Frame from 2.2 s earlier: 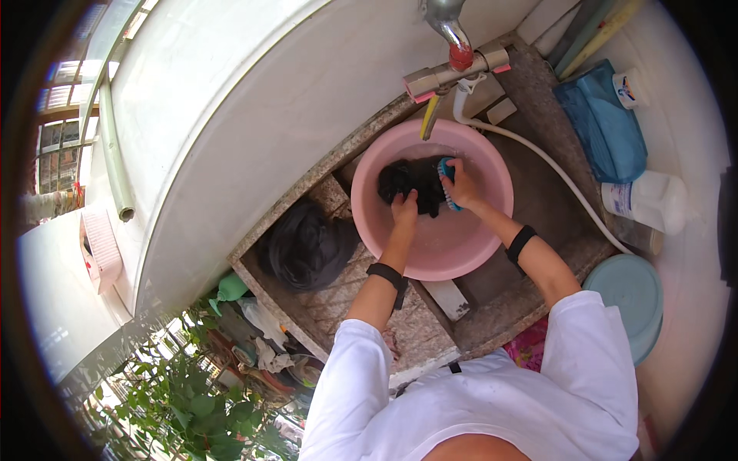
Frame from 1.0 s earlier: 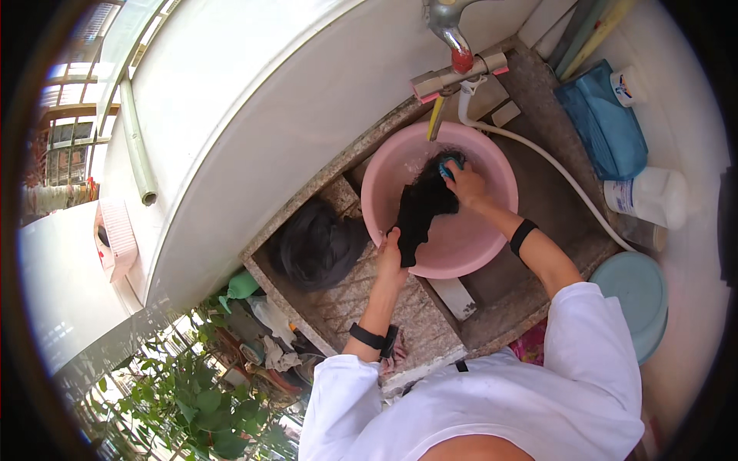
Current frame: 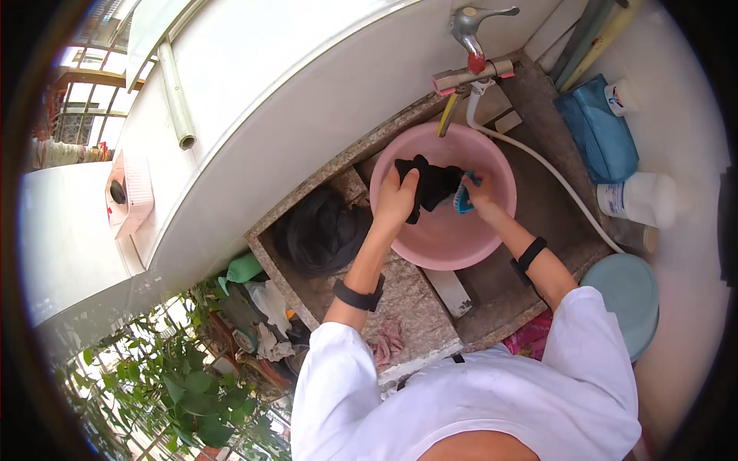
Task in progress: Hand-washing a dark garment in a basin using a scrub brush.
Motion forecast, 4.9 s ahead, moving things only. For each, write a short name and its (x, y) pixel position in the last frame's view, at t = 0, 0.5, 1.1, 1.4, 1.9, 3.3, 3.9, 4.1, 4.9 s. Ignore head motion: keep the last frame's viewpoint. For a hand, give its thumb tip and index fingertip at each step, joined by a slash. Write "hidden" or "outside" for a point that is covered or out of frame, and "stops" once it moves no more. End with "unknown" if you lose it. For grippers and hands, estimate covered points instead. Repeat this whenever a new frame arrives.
blue scrub brush: (464, 196) (469, 216) (458, 172) (456, 201) (466, 184) (458, 188) (458, 180) (427, 206) (459, 177)
small black garment with grey lining: (429, 184) (443, 182) (428, 186) (428, 187) (440, 186) (451, 200) (450, 204) (462, 198) (456, 208)
left hand: (418, 171)/(413, 165) (435, 225)/(422, 202) (421, 195)/(409, 190) (419, 204)/(423, 207) (416, 206)/(421, 204) (416, 197)/(426, 193) (406, 191)/(420, 199) (406, 196)/(430, 203) (433, 207)/(436, 209)
right hand: (465, 176)/(475, 175) (476, 220)/(473, 206) (459, 190)/(449, 180) (459, 223)/(454, 211) (461, 202)/(462, 176) (460, 207)/(452, 190) (456, 195)/(456, 178) (434, 216)/(432, 196) (462, 193)/(456, 176)

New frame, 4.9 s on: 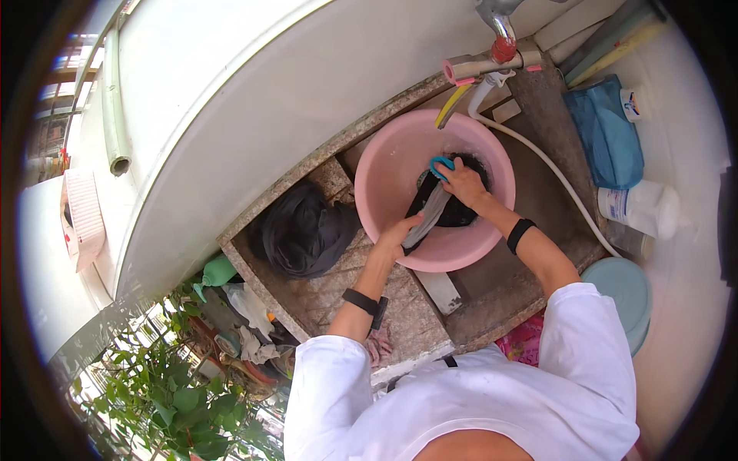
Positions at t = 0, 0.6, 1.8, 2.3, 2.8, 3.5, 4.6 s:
blue scrub brush: (442, 167) (447, 186) (458, 187) (430, 169) (418, 174) (451, 180) (417, 203)
small black garment with grey lining: (439, 202) (416, 189) (430, 187) (424, 192) (408, 194) (419, 168) (420, 189)
left hand: (414, 202)/(417, 203) (377, 192)/(377, 191) (405, 192)/(408, 189) (372, 207)/(379, 201) (372, 203)/(380, 198) (432, 187)/(420, 175) (393, 211)/(399, 212)
right hand: (445, 184)/(438, 165) (444, 195)/(446, 176) (452, 187)/(462, 171) (421, 190)/(421, 167) (421, 193)/(421, 172) (448, 175)/(454, 159) (428, 212)/(418, 193)

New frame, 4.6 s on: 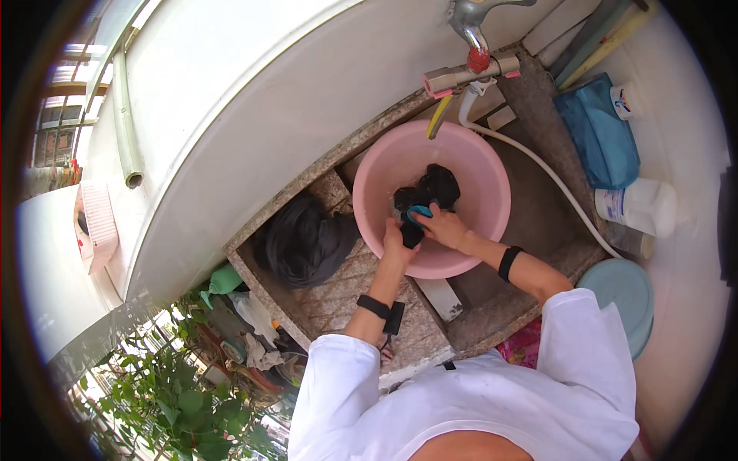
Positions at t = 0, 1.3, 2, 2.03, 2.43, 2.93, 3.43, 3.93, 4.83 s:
blue scrub brush: (420, 213) (435, 166) (441, 178) (445, 175) (443, 185) (426, 183) (427, 192) (419, 191) (401, 227)
small black garment with grey lining: (422, 199) (432, 207) (418, 205) (418, 204) (414, 205) (428, 206) (435, 225) (425, 223) (400, 211)
left hand: (396, 221)/(402, 222) (442, 267)/(442, 267) (393, 228)/(400, 227) (393, 227)/(401, 226) (394, 226)/(397, 223) (419, 210)/(405, 207) (416, 239)/(416, 231) (414, 249)/(413, 240) (412, 252)/(407, 241)
right hand: (430, 222)/(420, 203) (438, 184)/(428, 168) (439, 195)/(435, 178) (440, 195)/(436, 178) (439, 200)/(442, 186) (437, 190)/(433, 173) (436, 206)/(428, 191) (426, 201)/(421, 183) (413, 229)/(403, 212)

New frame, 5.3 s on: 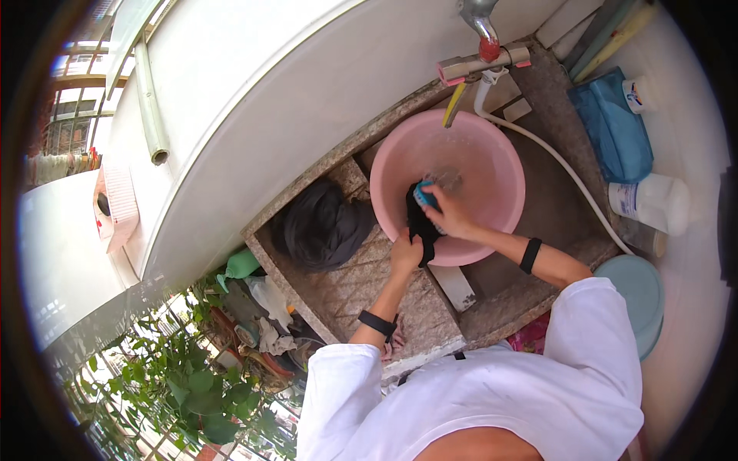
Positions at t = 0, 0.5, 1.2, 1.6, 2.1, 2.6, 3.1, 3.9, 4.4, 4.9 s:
blue scrub brush: (426, 196) (481, 159) (536, 237) stops
small black garment with grey lining: (420, 224) (435, 212) (430, 182) (418, 186) (434, 186) (424, 206) (434, 195) (440, 211) (417, 206) (443, 207)
left hand: (416, 237)/(413, 229) (428, 217)/(422, 199) (411, 196)/(410, 202) (414, 182)/(421, 181) (410, 182)/(409, 198) (417, 178)/(424, 179) (408, 193)/(415, 194) (432, 192)/(435, 194) (408, 183)/(418, 185) (429, 201)/(428, 198)
right hand: (427, 212)/(424, 192) (476, 177)/(478, 157) (446, 178)/(459, 161) (409, 207)/(417, 202) (457, 171)/(466, 163) (413, 218)/(424, 205) (451, 177)/(457, 167) (439, 190)/(443, 186) (414, 212)/(423, 207) (445, 180)/(452, 179)

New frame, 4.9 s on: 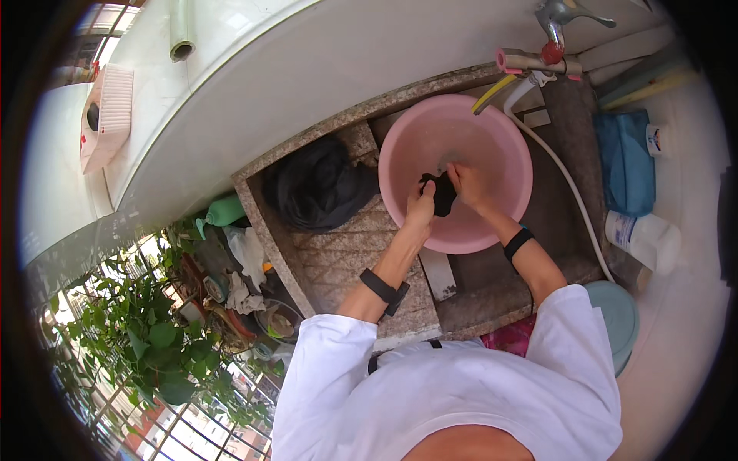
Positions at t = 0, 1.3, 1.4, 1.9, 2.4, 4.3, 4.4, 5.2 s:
small black garment with grey lining: (441, 192) (487, 209) (492, 208) (493, 215) hidden (348, 281) stops
dark grey trousers: (319, 184) (319, 184) (319, 184) (319, 184) (319, 184) (417, 173) (418, 172) (442, 164)
left hand: (429, 183)/(427, 181) (471, 171)/(474, 173) (487, 174)/(481, 171) (530, 256)/(523, 254) (501, 229)/(497, 226) (394, 211)/(358, 200) (393, 208)/(352, 196) (432, 173)/(405, 168)
right hand: (448, 166)/(454, 168) (484, 196)/(491, 185) (510, 184)/(502, 187) (483, 178)/(486, 192) (451, 212)/(462, 215) (446, 168)/(456, 133) (445, 171)/(452, 136) (465, 174)/(483, 150)

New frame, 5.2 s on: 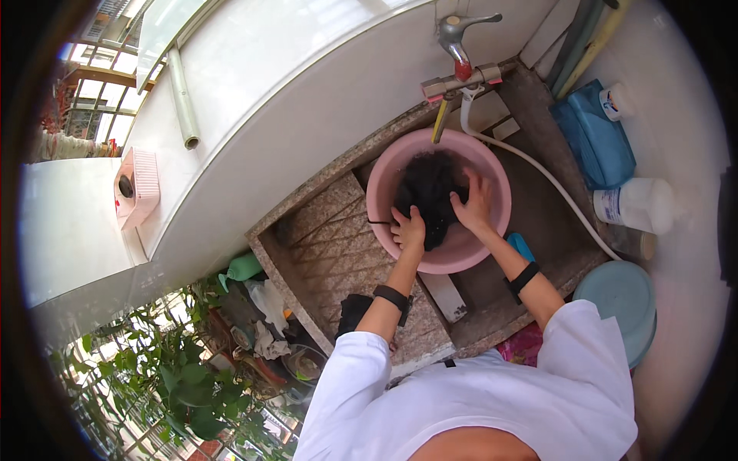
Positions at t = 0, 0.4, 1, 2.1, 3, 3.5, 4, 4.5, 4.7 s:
dark grey trousers: (429, 196) (426, 197) (436, 189) (429, 184) (430, 192) (427, 204) (439, 203) (476, 173) (523, 150)
left hand: (420, 206)/(397, 207) (428, 186)/(414, 174) (415, 171)/(417, 176) (412, 182)/(400, 180) (404, 173)/(407, 177) (404, 206)/(399, 205) (391, 182)/(398, 172) (286, 123)/(286, 84) (131, 57)/outside
right hand: (449, 200)/(460, 174) (433, 200)/(441, 179) (443, 165)/(451, 168) (434, 201)/(435, 184) (435, 181)/(445, 176) (439, 214)/(448, 204) (479, 199)/(485, 180) (666, 138)/(665, 112) unknown

